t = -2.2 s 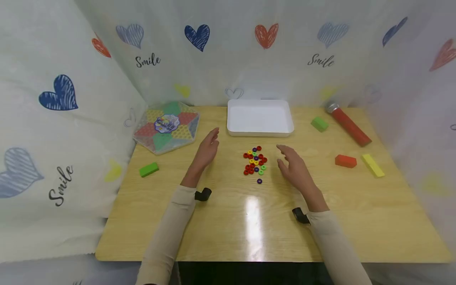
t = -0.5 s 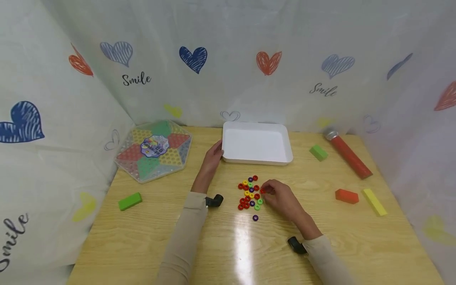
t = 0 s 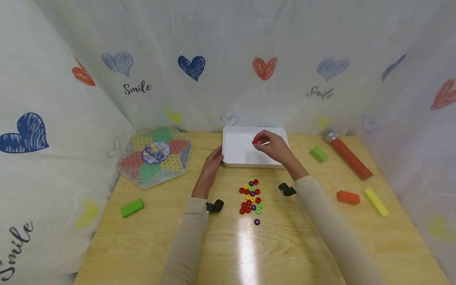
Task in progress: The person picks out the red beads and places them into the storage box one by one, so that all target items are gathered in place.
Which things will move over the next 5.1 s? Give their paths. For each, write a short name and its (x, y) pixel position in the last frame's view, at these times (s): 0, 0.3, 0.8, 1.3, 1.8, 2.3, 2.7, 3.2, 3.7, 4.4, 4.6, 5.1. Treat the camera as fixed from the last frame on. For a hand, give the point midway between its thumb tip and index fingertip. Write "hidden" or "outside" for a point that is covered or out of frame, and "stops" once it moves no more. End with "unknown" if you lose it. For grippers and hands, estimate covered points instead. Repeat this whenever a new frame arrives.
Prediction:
red bead: (254, 142) (240, 131) (231, 136) stops
red bead: (256, 181) (256, 181) (256, 181) (256, 181) (256, 181) (255, 180) (254, 164) (251, 131) (241, 137) stops
right hand: (253, 145) (237, 131) (229, 137) (232, 137) (254, 174) (253, 182) (253, 167) (249, 134) (240, 137) (246, 139) (250, 153) (256, 189)

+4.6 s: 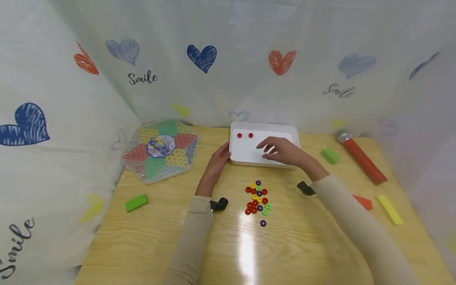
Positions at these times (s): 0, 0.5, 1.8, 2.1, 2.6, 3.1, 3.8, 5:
red bead: (264, 192) (265, 192) (268, 134) (264, 132) (259, 136) stops
right hand: (259, 153) (263, 192) (267, 136) (263, 133) (258, 137) (257, 139) (265, 149) (262, 202)

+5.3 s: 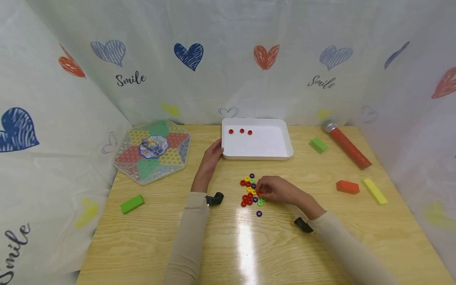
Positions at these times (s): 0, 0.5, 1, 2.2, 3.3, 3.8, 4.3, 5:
red bead: (259, 193) (260, 193) (266, 169) (265, 127) (258, 129) (259, 131) stops
right hand: (256, 196) (257, 196) (264, 172) (263, 130) (256, 132) (257, 135) (255, 131) (247, 157)

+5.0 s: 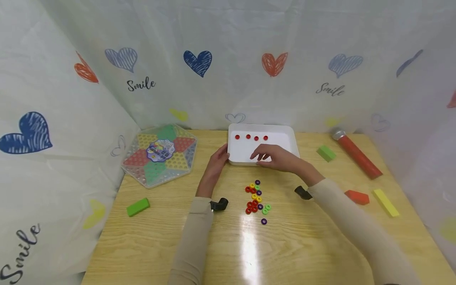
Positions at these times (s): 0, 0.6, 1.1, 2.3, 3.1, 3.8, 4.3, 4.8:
red bead: (248, 189) (248, 189) (248, 189) (260, 149) (250, 131) (243, 131) (244, 135) (245, 136)
right hand: (253, 163) (245, 192) (245, 194) (257, 151) (249, 132) (241, 134) stops

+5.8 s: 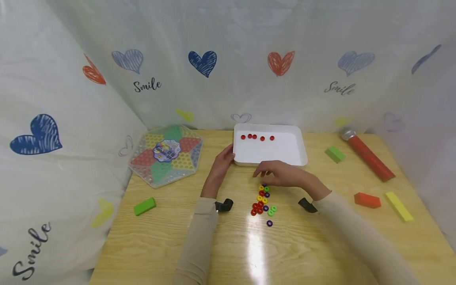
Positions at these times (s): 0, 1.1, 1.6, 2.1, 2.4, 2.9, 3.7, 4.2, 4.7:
red bead: (261, 193) (262, 195) (264, 194) (265, 187) (265, 180) (266, 157) (263, 136) (261, 130) (259, 132)
right hand: (256, 180) (259, 200) (259, 199) (261, 192) (261, 183) (263, 160) (260, 138) stops

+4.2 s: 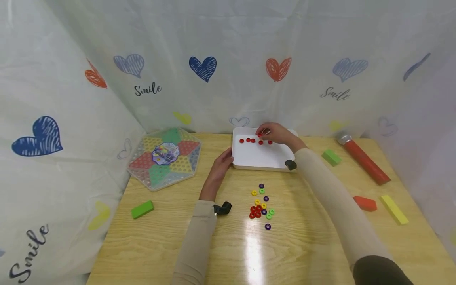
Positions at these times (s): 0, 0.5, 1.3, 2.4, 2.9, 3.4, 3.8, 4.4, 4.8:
red bead: (253, 209) (253, 209) (253, 209) (253, 209) (253, 209) (253, 209) (255, 206) (258, 186) (263, 168)
right hand: (257, 137) (255, 139) (256, 139) (253, 192) (250, 207) (250, 213) (249, 213) (255, 190) (261, 171)

